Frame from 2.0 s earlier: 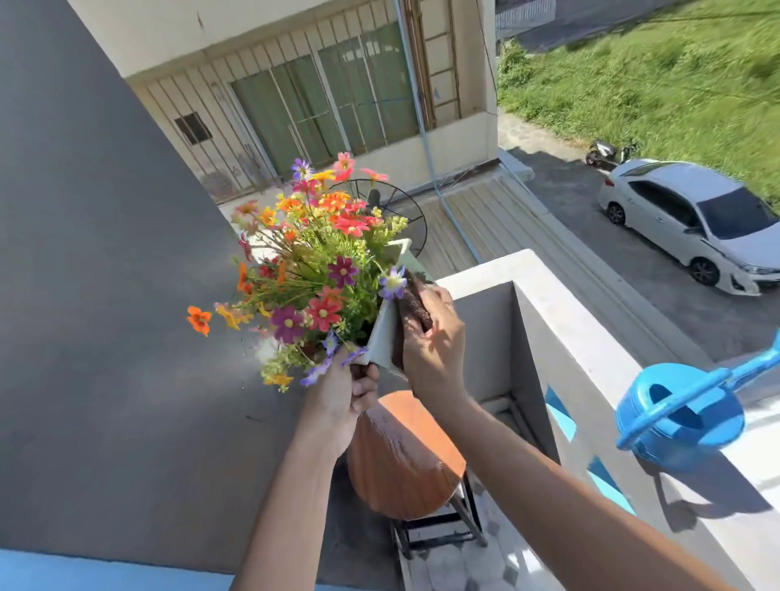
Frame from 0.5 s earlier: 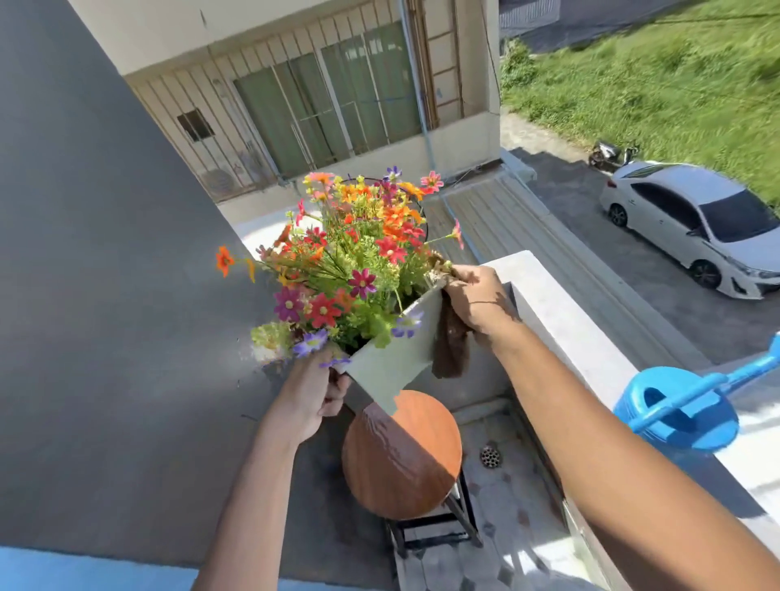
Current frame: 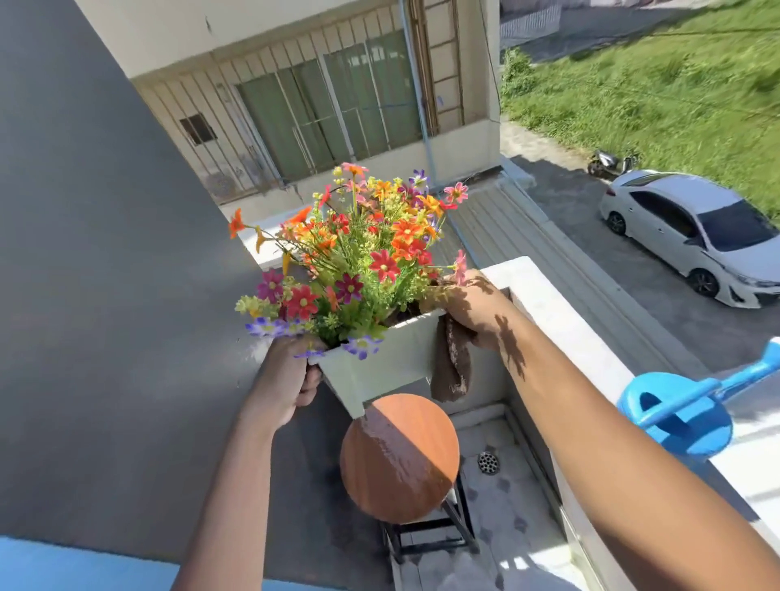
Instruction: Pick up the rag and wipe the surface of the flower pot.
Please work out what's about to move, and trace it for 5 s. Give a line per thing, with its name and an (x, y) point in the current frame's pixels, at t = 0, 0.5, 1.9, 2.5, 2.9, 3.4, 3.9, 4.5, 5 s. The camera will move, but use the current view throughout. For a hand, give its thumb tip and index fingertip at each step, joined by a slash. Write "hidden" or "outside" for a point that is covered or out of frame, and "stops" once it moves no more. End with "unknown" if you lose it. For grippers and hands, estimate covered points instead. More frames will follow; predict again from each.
white flower pot with colorful flowers: (363, 299) (371, 283) (333, 287) (330, 296) (330, 290) (328, 288) (341, 289) (359, 300) (376, 281)
brown rag: (451, 356) (418, 356) (405, 303) (412, 323) (393, 338) (393, 349) (426, 318) (439, 346) (403, 345)
left hand: (314, 352)/(309, 359) (355, 346)/(376, 368) (328, 346)/(345, 351) (334, 357)/(337, 357) (335, 346)/(342, 350) (340, 343)/(353, 349) (316, 357)/(322, 359) (311, 355)/(326, 360) (344, 350)/(355, 364)
right hand: (445, 316)/(457, 317) (417, 297)/(421, 313) (440, 311)/(418, 307) (415, 280)/(412, 284) (384, 351)/(380, 365) (399, 326)/(403, 324) (420, 265)/(426, 272) (423, 304)/(433, 300) (425, 327)/(427, 327)

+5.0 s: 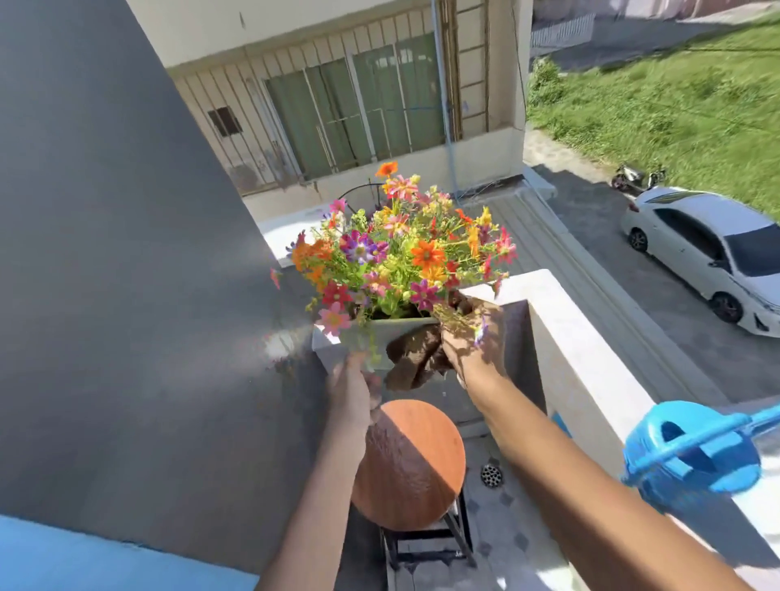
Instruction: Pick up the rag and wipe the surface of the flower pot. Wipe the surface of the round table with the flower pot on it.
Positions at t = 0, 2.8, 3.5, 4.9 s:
white flower pot with colorful flowers: (396, 286) (332, 307) (328, 338) (315, 334)
brown rag: (419, 353) (385, 347) (378, 427) (408, 408)
left hand: (360, 355)/(371, 370) (338, 350)/(356, 345) (328, 381)/(345, 370) (316, 366)/(324, 359)
right hand: (443, 337)/(444, 337) (410, 313)/(404, 313) (380, 404)/(372, 392) (423, 422)/(428, 421)

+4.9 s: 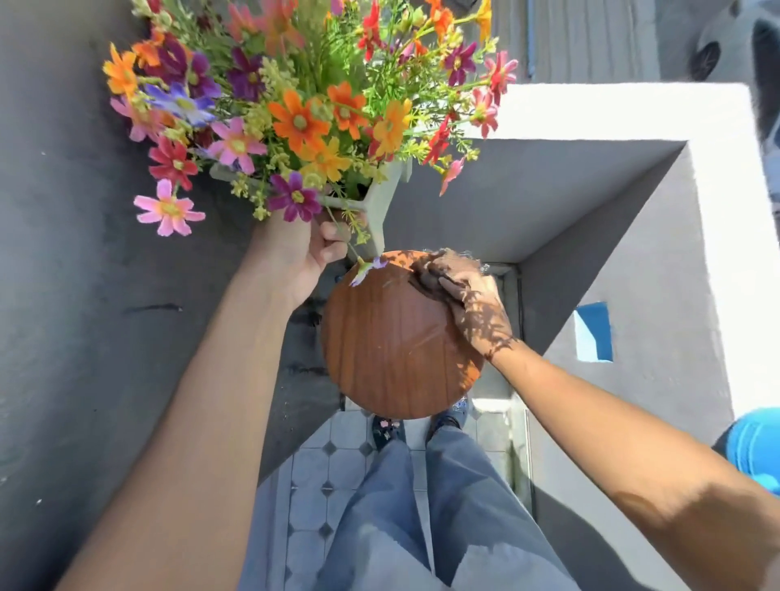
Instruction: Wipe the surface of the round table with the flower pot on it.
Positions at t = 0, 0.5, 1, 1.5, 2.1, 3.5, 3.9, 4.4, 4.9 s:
white flower pot with colorful flowers: (311, 122) (312, 92) (318, 87) (323, 108) (328, 154) (340, 169) (331, 154) (320, 150) (314, 139)
brown rag: (434, 273) (345, 346) (408, 255) (342, 313) (461, 288) (408, 394) (486, 326) (387, 369) (427, 303)
left hand: (305, 199)/(328, 193) (305, 184)/(319, 173) (318, 172)/(332, 170) (320, 191)/(345, 188) (325, 234)/(342, 232) (336, 251)/(362, 248) (328, 239)/(354, 235) (319, 235)/(334, 237) (312, 224)/(332, 222)
right hand: (454, 300)/(459, 297) (353, 373)/(338, 350) (414, 282)/(406, 254) (334, 332)/(335, 313) (463, 317)/(461, 314) (412, 431)/(407, 400) (489, 341)/(494, 342) (392, 387)/(399, 349) (437, 316)/(437, 303)

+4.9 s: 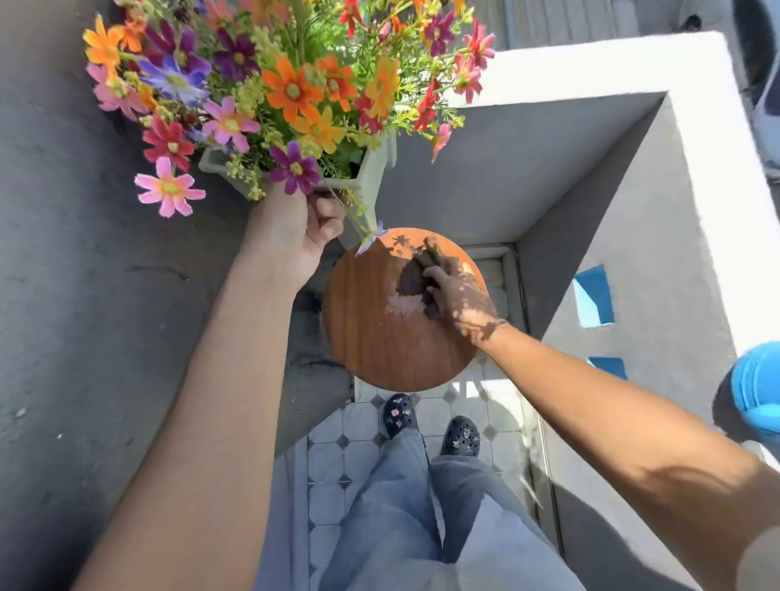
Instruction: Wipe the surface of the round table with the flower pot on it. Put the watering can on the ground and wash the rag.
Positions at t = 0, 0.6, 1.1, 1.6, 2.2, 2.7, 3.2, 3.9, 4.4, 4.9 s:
white flower pot with colorful flowers: (292, 97) (293, 84) (302, 88) (306, 95) (340, 167) (370, 233) (393, 271) (411, 287) (393, 282) (393, 282)
brown rag: (423, 275) (332, 342) (347, 272) (409, 236) (446, 272) (461, 307) (468, 356) (526, 393) outside outside
left hand: (299, 187)/(317, 180) (297, 169)/(313, 158) (304, 160)/(319, 155) (306, 176)/(319, 165) (340, 248)/(353, 232) (369, 310)/(385, 301) (404, 344)/(419, 347) (433, 351)/(453, 351) (611, 411)/(612, 415) outside
right hand: (434, 287)/(433, 275) (345, 350)/(330, 320) (366, 289)/(357, 264) (413, 261)/(409, 241) (454, 310)/(456, 292) (482, 353)/(479, 341) (476, 368)/(472, 352) (539, 402)/(542, 376) outside outside

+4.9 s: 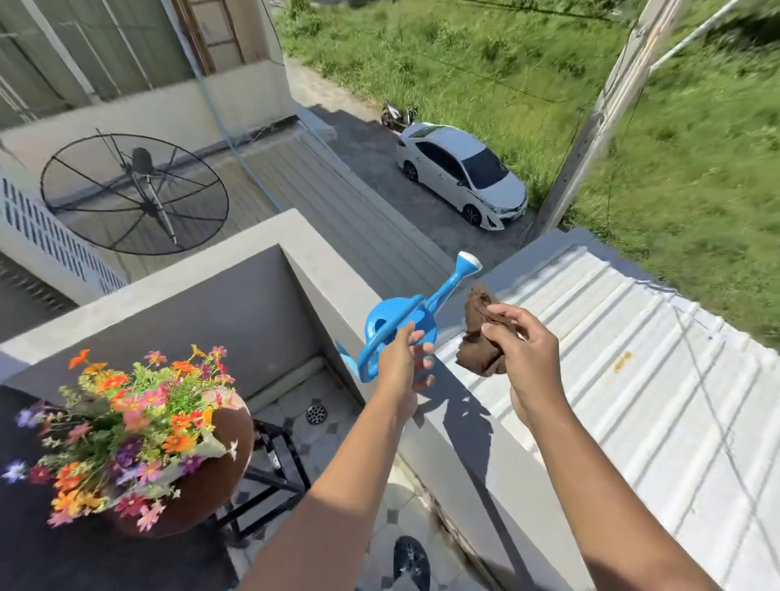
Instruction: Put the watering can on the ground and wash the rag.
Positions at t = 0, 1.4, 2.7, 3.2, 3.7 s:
brown rag: (483, 333) (328, 429) hidden hidden hidden
blue watering can: (397, 334) (307, 424) (332, 438) (328, 449) (328, 449)
left hand: (415, 326)/(424, 337) (296, 407)/(312, 421) (330, 431)/(337, 441) (311, 434)/(332, 438) unknown
right hand: (485, 330)/(486, 311) (327, 424)/(336, 405) unknown

